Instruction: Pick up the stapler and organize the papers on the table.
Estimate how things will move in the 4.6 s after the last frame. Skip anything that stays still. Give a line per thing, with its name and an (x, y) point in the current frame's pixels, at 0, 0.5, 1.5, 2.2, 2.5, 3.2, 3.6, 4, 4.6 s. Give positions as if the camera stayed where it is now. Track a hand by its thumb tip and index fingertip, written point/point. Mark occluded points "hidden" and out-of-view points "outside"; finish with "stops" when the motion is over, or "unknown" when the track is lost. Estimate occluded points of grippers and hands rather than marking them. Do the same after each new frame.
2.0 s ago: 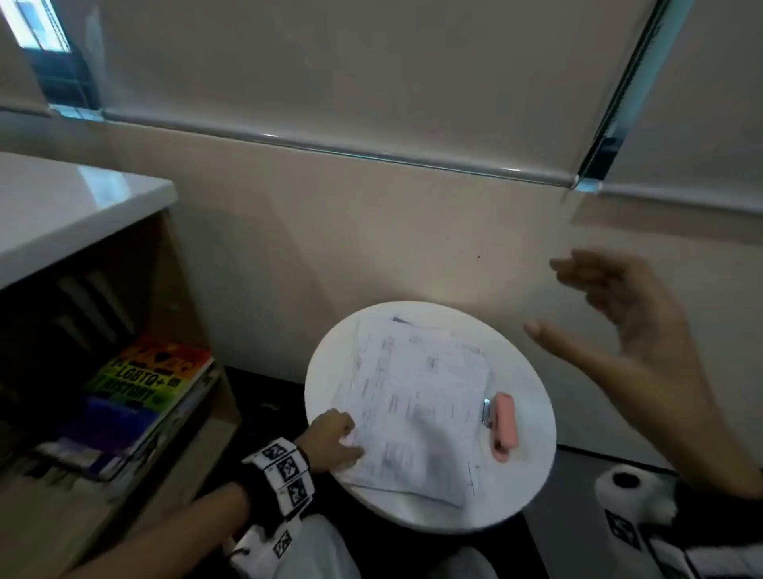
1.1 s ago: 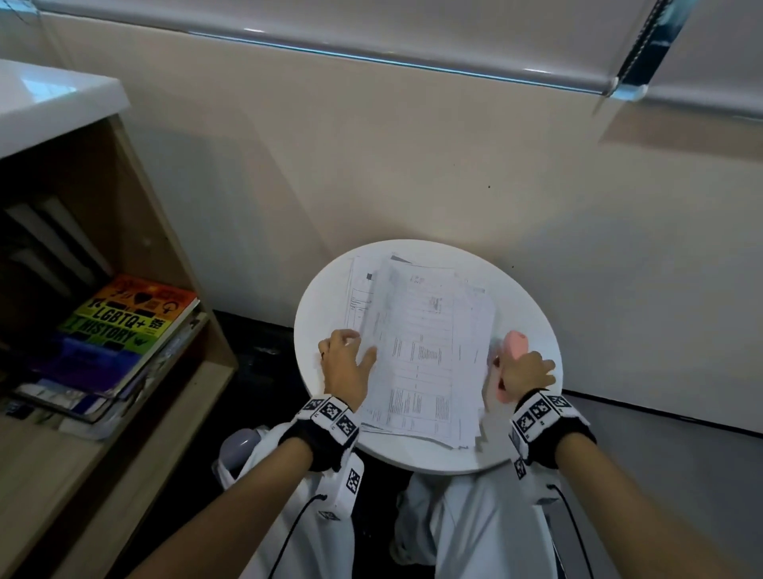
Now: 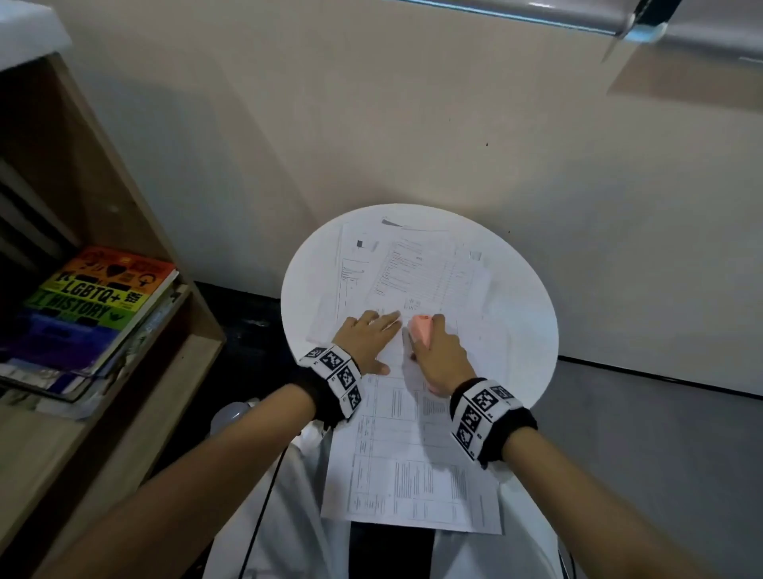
pink stapler: (421, 338) (418, 324) (423, 297) (451, 330) (450, 323) (446, 308) (451, 289) (445, 303) (425, 342)
set of printed sheets with tables: (417, 424) (416, 422) (427, 411) (386, 389) (390, 389) (396, 388) stops
left hand: (386, 367)/(399, 317) (387, 369)/(398, 316) (387, 373)/(395, 322) (416, 369)/(420, 317) (416, 370)/(422, 318) (420, 371)/(424, 322) (420, 370)/(424, 319) (430, 311)/(429, 309) (306, 318)/(309, 324)
right hand: (410, 331)/(429, 321) (411, 329)/(436, 306) (414, 294)/(434, 291) (442, 331)/(460, 323) (442, 323)/(464, 317) (440, 311)/(459, 306) (440, 287)/(461, 286) (435, 309)/(451, 292) (414, 352)/(430, 327)

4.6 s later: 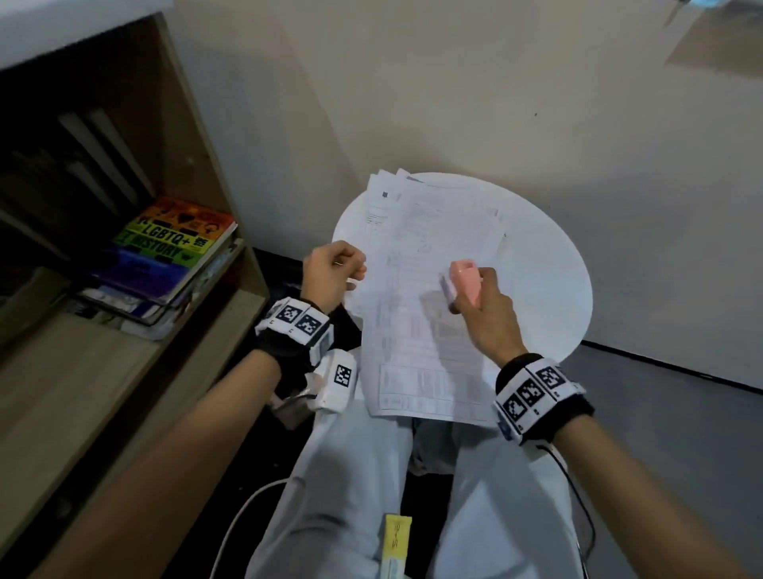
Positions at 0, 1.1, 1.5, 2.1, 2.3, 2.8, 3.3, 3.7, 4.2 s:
pink stapler: (465, 286) (478, 316) (476, 315) (479, 313) (491, 308) (496, 296) (509, 308) stops
set of printed sheets with tables: (432, 334) (432, 334) (430, 334) (434, 336) (431, 340) (445, 335) (449, 348) stops
left hand: (359, 258)/(362, 263) (321, 275)/(319, 275) (400, 281)/(388, 240) (400, 284)/(380, 248) (399, 286)/(380, 252) (420, 263)/(415, 259) (402, 278)/(392, 260) (410, 275)/(397, 276) (425, 279)/(410, 284)
right hand: (454, 295)/(470, 276) (464, 303)/(478, 300) (468, 305)/(477, 300) (458, 311)/(473, 309) (470, 326)/(486, 320) (479, 315)/(494, 298) (497, 328)/(510, 318) stops

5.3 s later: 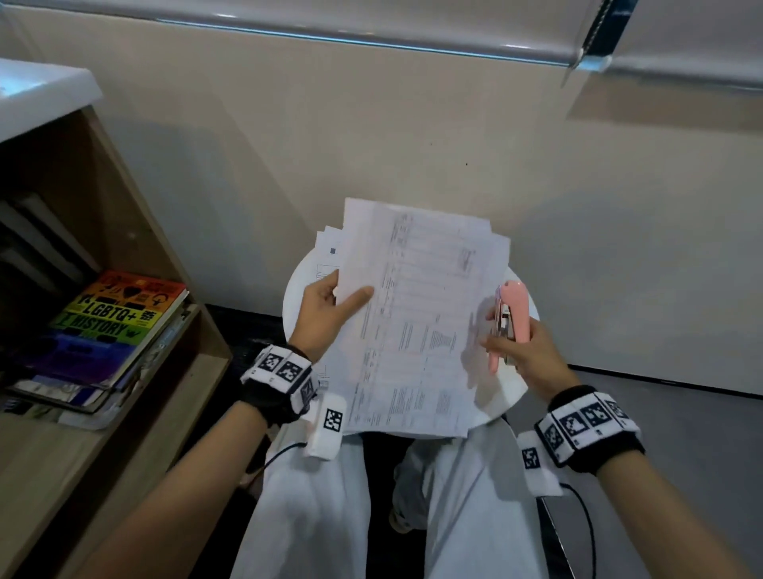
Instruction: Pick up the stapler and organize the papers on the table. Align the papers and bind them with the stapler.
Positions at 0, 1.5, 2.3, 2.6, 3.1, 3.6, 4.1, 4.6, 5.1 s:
pink stapler: (511, 320) (538, 248) (424, 123) (423, 123) (574, 223) (561, 344) (541, 307) (499, 329) (462, 349)
set of printed sheets with tables: (417, 320) (440, 275) (427, 290) (424, 289) (424, 291) (486, 359) (498, 332) (512, 323) (496, 325)
set of printed sheets with lined lists: (380, 272) (380, 272) (380, 272) (380, 272) (380, 272) (380, 272) (380, 272) (368, 267) (347, 259)
left hand: (368, 290)/(369, 275) (371, 217)/(380, 232) (368, 216)/(374, 244) (405, 230)/(392, 233) (375, 232)/(368, 208) (365, 315)/(333, 297) (363, 334)/(316, 304) (326, 311)/(322, 311) (296, 295)/(282, 308)
right hand: (481, 341)/(486, 321) (495, 271)/(531, 235) (400, 81)/(398, 109) (395, 86)/(397, 119) (592, 169)/(539, 185) (543, 324)/(544, 336) (524, 295)/(531, 306) (476, 319)/(485, 330) (447, 348)/(452, 359)

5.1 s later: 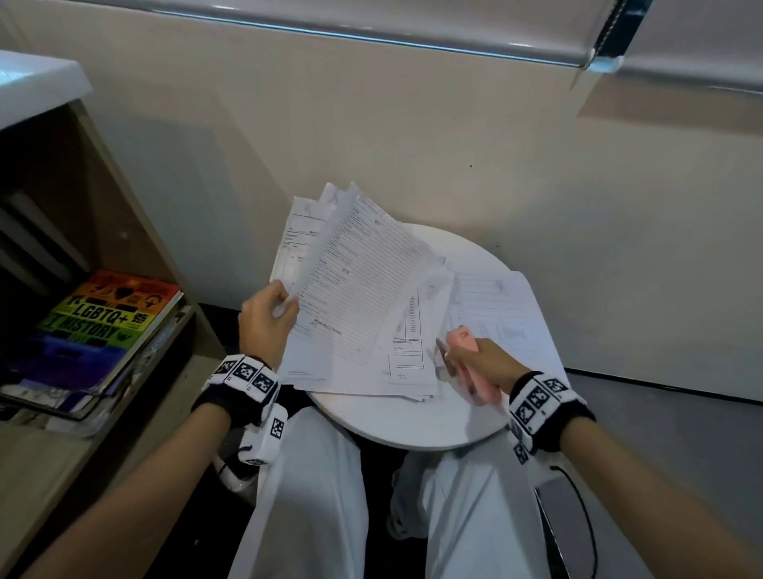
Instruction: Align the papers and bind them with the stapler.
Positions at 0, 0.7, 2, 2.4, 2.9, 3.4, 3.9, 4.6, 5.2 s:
pink stapler: (466, 359) (533, 372) (403, 336) (399, 333) (432, 334) (410, 332) (397, 330) (392, 320) (385, 310)
set of printed sheets with tables: (501, 334) (492, 353) (504, 339) stops
set of printed sheets with lined lists: (358, 286) (389, 339) (411, 404) stops
left hand: (294, 302)/(280, 315) (336, 335)/(339, 336) (371, 370)/(372, 322) (369, 376)/(376, 317) (369, 376)/(384, 319) (390, 364)/(381, 318) (386, 367)/(374, 320) stops
right hand: (450, 357)/(456, 370) (505, 351)/(521, 365) (389, 326)/(402, 326) (385, 328)/(400, 320) (421, 327)/(438, 320) (400, 331)/(413, 323) (386, 325)/(405, 319) (384, 320)/(403, 313) (382, 318)/(397, 301)

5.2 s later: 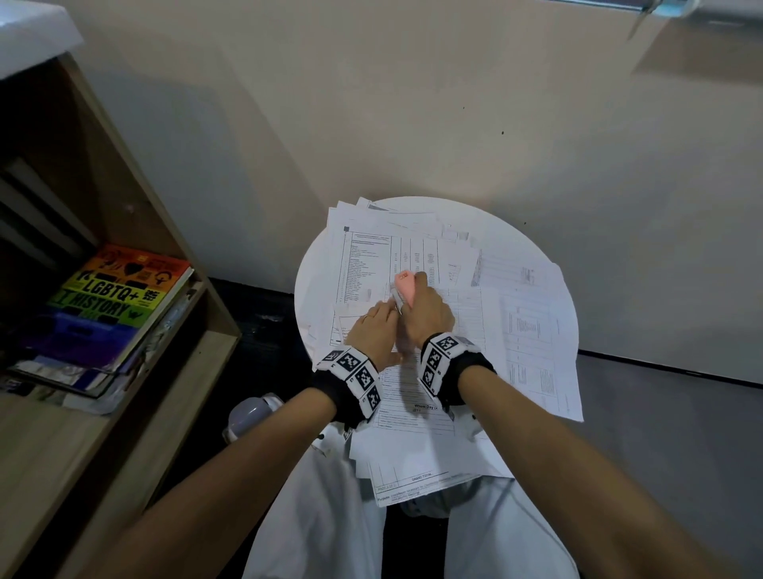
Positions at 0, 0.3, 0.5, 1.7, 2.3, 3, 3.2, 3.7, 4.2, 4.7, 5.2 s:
pink stapler: (405, 291) (410, 283) (478, 307) (476, 302) (489, 287) (446, 308) (416, 341) (470, 355) (464, 355) (436, 310) (391, 289)
left hand: (405, 356)/(396, 304) (408, 353)/(395, 301) (420, 343)/(403, 298) (452, 364)/(460, 314) (455, 355)/(460, 315) (425, 309)/(425, 310) (302, 316)/(304, 322) (240, 412)/(239, 418) (240, 377)/(247, 376) (370, 337)/(333, 315) (366, 342)/(332, 305)
right hand: (402, 301)/(419, 282) (404, 290)/(420, 284) (464, 308)/(481, 311) (470, 309)/(486, 297) (479, 292)/(494, 281) (437, 320)/(447, 294) (408, 355)/(414, 330) (458, 348)/(463, 343) (453, 348)/(460, 338) (424, 339)/(431, 316) (391, 315)/(390, 285)

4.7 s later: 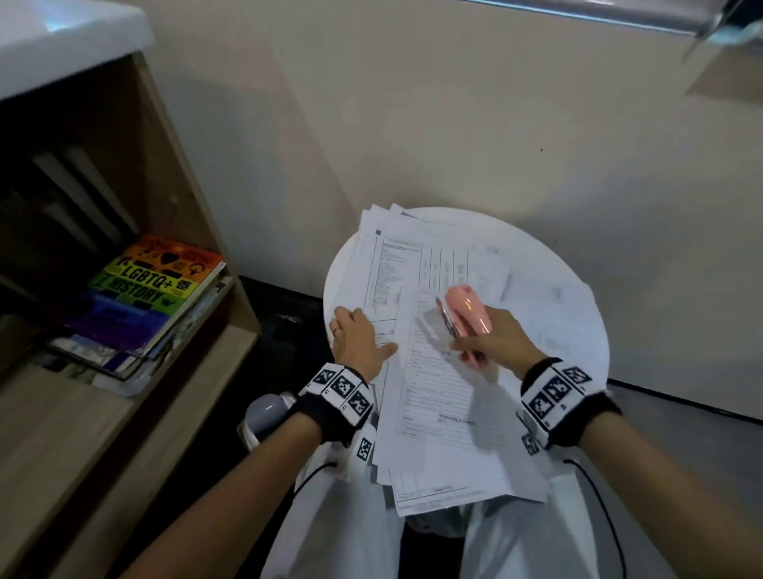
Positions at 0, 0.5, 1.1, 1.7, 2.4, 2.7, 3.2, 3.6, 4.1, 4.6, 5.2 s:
pink stapler: (466, 320) (421, 296) (465, 304) (464, 283) (572, 277) (566, 283) (568, 262) (648, 224) (512, 106) (453, 131) (624, 245)
set of printed sheets with lined lists: (455, 400) (454, 405) (458, 406) (444, 397) (487, 279) (485, 288) (485, 263) (478, 271) (496, 344) (502, 343) (466, 331)
left hand: (397, 343)/(361, 318) (392, 347)/(361, 307) (404, 302)/(403, 315) (400, 329)/(399, 313) (437, 213)/(389, 180) (437, 219)/(425, 200) (427, 209)/(420, 195) (410, 197)/(414, 198) (419, 230)/(426, 240) (411, 240)/(414, 263) (391, 237)/(406, 239)
right hand: (452, 348)/(461, 326) (419, 322)/(419, 292) (454, 335)/(450, 300) (450, 314)/(461, 276) (530, 303)/(552, 261) (525, 306)/(538, 283) (522, 290)/(541, 253) (577, 225)/(621, 209) (487, 79)/(476, 99) (422, 113)/(412, 149) (624, 215)/(584, 209)

